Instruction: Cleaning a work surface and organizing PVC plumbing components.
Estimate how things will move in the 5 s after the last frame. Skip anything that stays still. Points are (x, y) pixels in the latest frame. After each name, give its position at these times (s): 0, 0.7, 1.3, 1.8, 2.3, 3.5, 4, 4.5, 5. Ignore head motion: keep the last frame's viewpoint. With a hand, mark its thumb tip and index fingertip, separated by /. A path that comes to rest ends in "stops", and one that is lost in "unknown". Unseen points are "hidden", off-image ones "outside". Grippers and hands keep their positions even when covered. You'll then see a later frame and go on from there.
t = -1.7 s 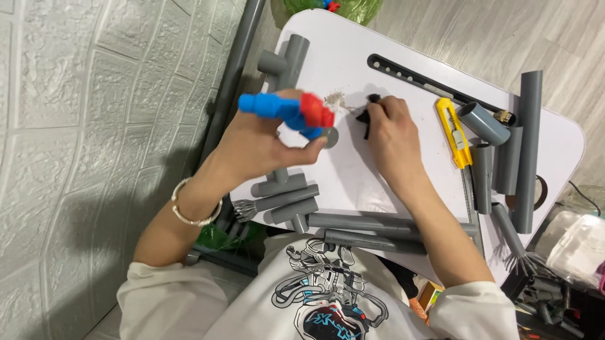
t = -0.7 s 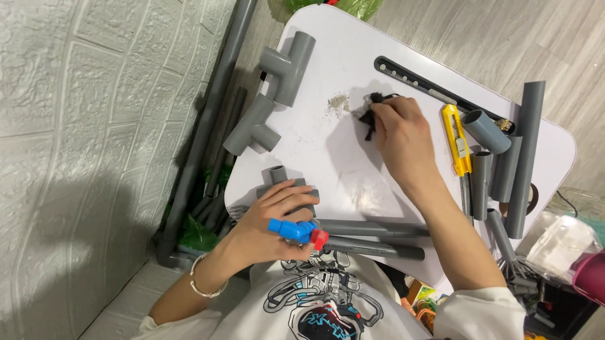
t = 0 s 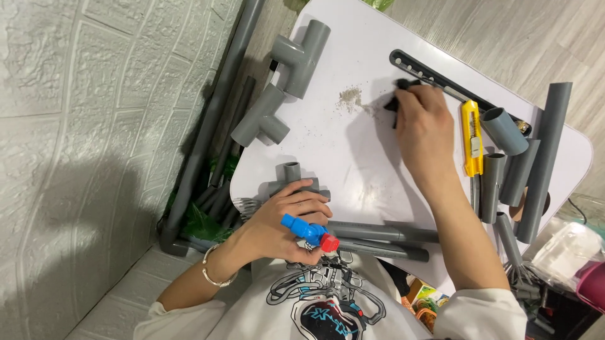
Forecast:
blue valve with red handle on gray pipe stub: (308, 231) (310, 230) (389, 205) (396, 204) stops
small black rag: (397, 98) (372, 130) (447, 149) (444, 160) (446, 161) (426, 154) (384, 158) (443, 159) (348, 149)
large gray PVC tee fitting: (262, 117) (262, 117) (262, 117) (262, 117) (334, 130) (367, 184) stops
large gray PVC tee fitting: (302, 58) (302, 58) (302, 58) (302, 58) (302, 58) (302, 58) (330, 50) (399, 185) (382, 190)
left hand: (321, 249)/(323, 230) (323, 245)/(321, 230) (374, 223)/(375, 195) (345, 158)/(333, 138) (343, 150)/(326, 118) (324, 13)/outside (328, 26)/(312, 38) (414, 184)/(400, 158) (321, 233)/(316, 188)
right hand: (408, 102)/(398, 95) (381, 123)/(378, 115) (466, 142)/(463, 134) (459, 151)/(458, 146) (459, 157)/(459, 152) (437, 153)/(435, 147) (395, 154)/(390, 147) (466, 147)/(464, 140) (360, 143)/(356, 138)

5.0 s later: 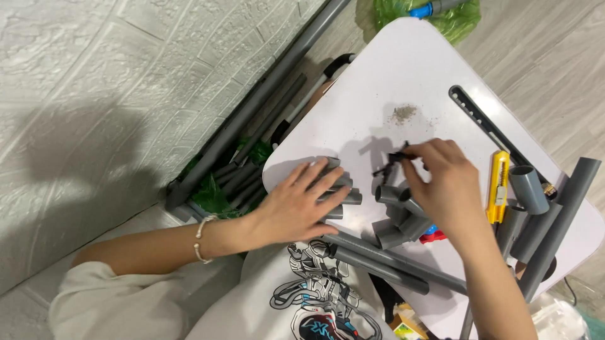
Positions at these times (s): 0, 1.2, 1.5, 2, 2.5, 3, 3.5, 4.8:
small black rag: (392, 161) (361, 130) (341, 176) (355, 117) (313, 179) (336, 122) (314, 112) (414, 172)
large gray PVC tee fitting: (418, 215) (418, 215) (418, 215) (424, 156) (489, 167) stops
left hand: (340, 233)/(349, 190) (326, 226)/(332, 199) (325, 228)/(331, 207) (324, 229)/(331, 207) (327, 235)/(335, 213) (326, 237)/(336, 214) (328, 238)/(338, 214) (354, 234)/(364, 206)
right hand: (406, 159)/(404, 154) (378, 126)/(386, 128) (353, 171)/(359, 173) (373, 111)/(379, 114) (323, 168)/(327, 172) (353, 118)/(362, 122) (327, 112)/(338, 115) (430, 166)/(442, 176)

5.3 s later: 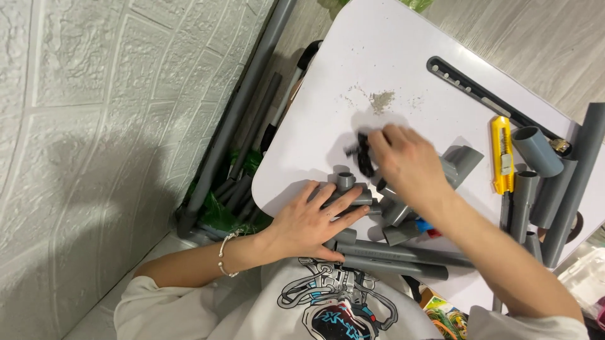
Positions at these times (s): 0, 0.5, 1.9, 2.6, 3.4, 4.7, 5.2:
small black rag: (363, 153) (437, 125) (459, 113) (442, 93) (443, 133) (428, 60) (417, 135)
left hand: (341, 258)/(368, 207) (348, 255)/(363, 204) (348, 247)/(368, 202) (348, 247)/(369, 203) (348, 253)/(365, 203) stops
right hand: (379, 145)/(378, 147) (451, 115)/(446, 111) (463, 123)/(460, 111) (442, 105)/(437, 96) (454, 137)/(445, 125) (441, 49)/(425, 36) (424, 132)/(417, 121)

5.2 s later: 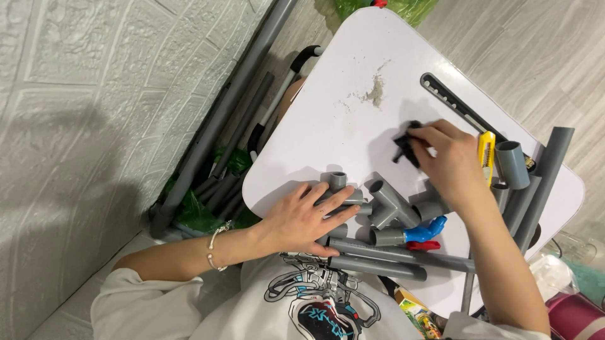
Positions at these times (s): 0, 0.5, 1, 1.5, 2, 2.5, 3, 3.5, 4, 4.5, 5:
small black rag: (407, 144) (374, 91) (376, 145) (378, 106) (341, 144) (351, 86) (310, 136) (344, 83) (292, 117) (356, 93) (385, 115)
right hand: (414, 141)/(409, 131) (384, 81)/(377, 72) (385, 136)/(379, 133) (388, 93)/(386, 91) (348, 132)/(348, 134) (367, 73)/(367, 72) (318, 128)/(323, 128) (363, 73)/(364, 74) (299, 107)/(300, 107) (374, 79)/(375, 84) (391, 106)/(392, 103)

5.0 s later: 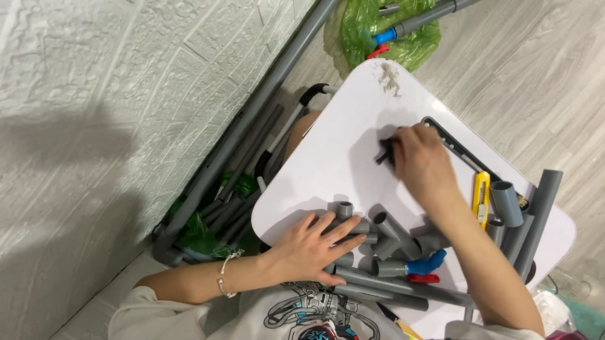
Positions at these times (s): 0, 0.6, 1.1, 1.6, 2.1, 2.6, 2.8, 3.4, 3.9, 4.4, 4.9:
small black rag: (389, 150) (394, 98) (398, 96) (373, 45) (422, 90) (408, 121) (406, 69) (425, 87) (352, 43) (505, 165) (431, 97)
small gray PVC tee fitting: (344, 216) (344, 216) (344, 216) (344, 216) (344, 216) (344, 216) (344, 216) (344, 216) (344, 216) (356, 186) (361, 191)
short gray pipe with frayed end: (367, 238) (367, 238) (367, 238) (367, 238) (367, 238) (367, 238) (367, 238) (367, 238) (367, 238) (370, 206) (365, 208)
small gray PVC tee fitting: (342, 259) (342, 259) (342, 259) (342, 259) (342, 259) (342, 259) (342, 259) (342, 259) (342, 259) (349, 227) (349, 230)
long gray PVC pipe: (408, 288) (408, 288) (408, 288) (408, 288) (408, 288) (408, 288) (408, 288) (408, 288) (408, 288) (418, 275) (416, 268)
left hand: (345, 285)/(363, 234) (344, 284)/(362, 233) (347, 285)/(362, 233) (348, 283)/(367, 232) (349, 282)/(365, 233) (355, 283)/(371, 232) (360, 286)/(373, 237) (351, 273)/(364, 231) (351, 282)/(368, 235) (364, 256)/(380, 205) (367, 265)/(377, 242)
right hand: (394, 143)/(395, 140) (397, 88)/(394, 82) (403, 87)/(397, 83) (384, 40)/(376, 39) (435, 82)/(425, 75) (413, 119)/(406, 114) (409, 54)/(402, 60) (441, 86)/(431, 77) (386, 44)/(375, 48) (533, 172)/(532, 172) (458, 100)/(460, 97)

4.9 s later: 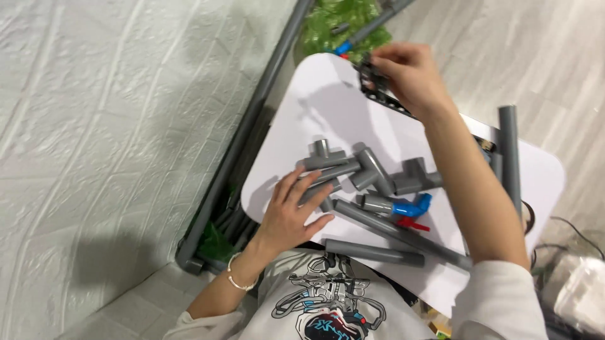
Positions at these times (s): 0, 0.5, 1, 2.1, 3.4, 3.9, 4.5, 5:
small black rag: (369, 74) (261, 94) hidden hidden hidden hidden hidden hidden
medium gray PVC pipe: (374, 253) (374, 253) (374, 253) (378, 249) (398, 235) (398, 235) (398, 235) (402, 241)
left hand: (334, 214)/(331, 187) (257, 142)/(262, 130) (274, 101)/(277, 104) (263, 144)/(261, 131) (439, 317)/(441, 328) (408, 285)/(406, 286) (387, 236)/(391, 226) (376, 236)/(382, 228)
right hand: (373, 63)/(373, 60) (392, 66)/(386, 54) (555, 179)/(552, 165) (387, 262)/(398, 247) unknown

